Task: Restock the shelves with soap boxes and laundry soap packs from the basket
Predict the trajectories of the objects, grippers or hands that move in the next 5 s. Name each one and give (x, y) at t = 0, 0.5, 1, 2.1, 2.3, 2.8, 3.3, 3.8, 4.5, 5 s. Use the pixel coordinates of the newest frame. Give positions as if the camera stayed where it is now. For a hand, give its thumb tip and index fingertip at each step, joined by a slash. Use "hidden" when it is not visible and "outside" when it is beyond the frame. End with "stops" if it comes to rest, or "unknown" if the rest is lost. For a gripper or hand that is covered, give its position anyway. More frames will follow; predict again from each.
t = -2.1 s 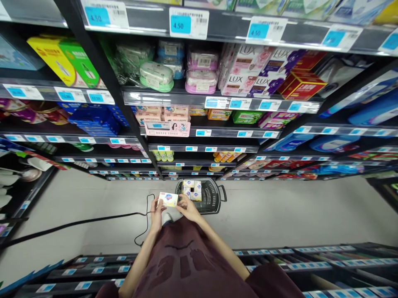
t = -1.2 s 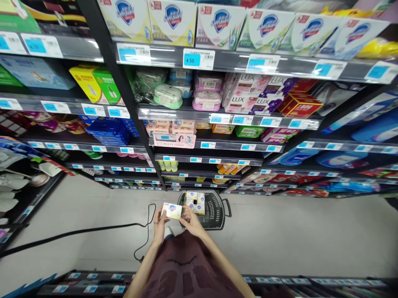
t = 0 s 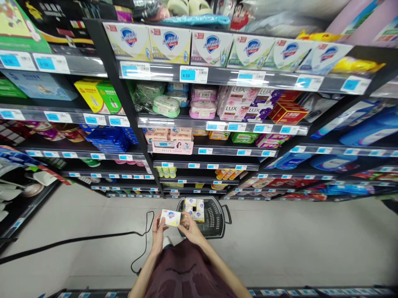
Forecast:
white and yellow soap box: (171, 218) (172, 215) (172, 216) (176, 214) (175, 215) (175, 217) (176, 219) (178, 218) stops
left hand: (164, 217)/(162, 214) (164, 216)/(163, 213) (162, 217)/(163, 214) (166, 217)/(165, 213) (166, 218)/(165, 213) (164, 219)/(162, 215) (165, 220)/(164, 214) (166, 220)/(165, 213) (167, 220)/(168, 213) (169, 218)/(170, 211)
right hand: (179, 227)/(181, 214) (180, 225)/(183, 212) (181, 225)/(184, 214) (184, 220)/(184, 212) (185, 220)/(184, 212) (184, 221)/(184, 213) (185, 220)/(183, 219) stops

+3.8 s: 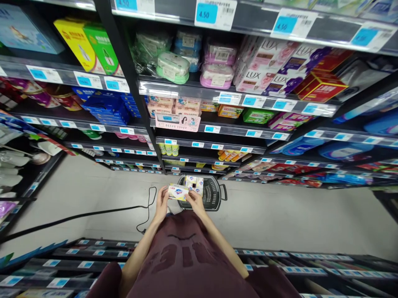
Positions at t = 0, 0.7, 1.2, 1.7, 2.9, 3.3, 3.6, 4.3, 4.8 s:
white and yellow soap box: (178, 192) (178, 193) (180, 192) (183, 195) (194, 193) stops
left hand: (168, 193)/(166, 187) (168, 193)/(169, 187) (170, 191)/(171, 186) (184, 202)/(181, 186) (185, 200)/(185, 184) stops
right hand: (185, 195)/(185, 196) (186, 194)/(185, 194) (187, 193)/(185, 194) (189, 192)/(184, 194) (201, 188)/(190, 186) stops

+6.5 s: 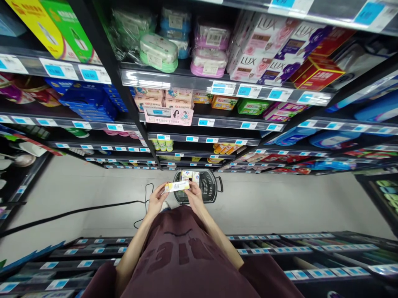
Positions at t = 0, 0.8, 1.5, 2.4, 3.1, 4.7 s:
left hand: (168, 192)/(167, 183) (169, 189)/(168, 181) (169, 189)/(168, 181) (168, 188)/(169, 184) (167, 187)/(167, 191) (165, 190)/(166, 181)

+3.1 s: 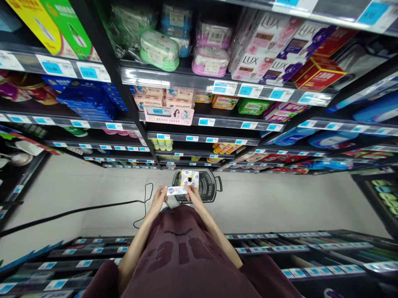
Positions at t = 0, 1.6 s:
left hand: (167, 187)/(167, 191) (165, 190)/(166, 180)
right hand: (185, 185)/(188, 192) (181, 191)/(182, 183)

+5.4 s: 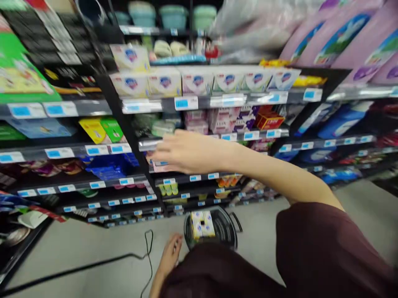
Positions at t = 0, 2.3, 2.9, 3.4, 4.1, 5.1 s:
white and yellow soap box: (207, 218) (230, 238) (224, 233) (225, 236) (219, 231) (223, 235)
left hand: (185, 242)/(187, 240) (223, 235)/(216, 228) (219, 241)/(208, 230) (219, 243)/(209, 232) (215, 240)/(204, 229) (218, 245)/(207, 233)
right hand: (166, 173)/(155, 161) (235, 245)/(230, 234) (232, 241)/(225, 225) (231, 240)/(225, 226) (226, 236)/(221, 223) (230, 240)/(224, 226)

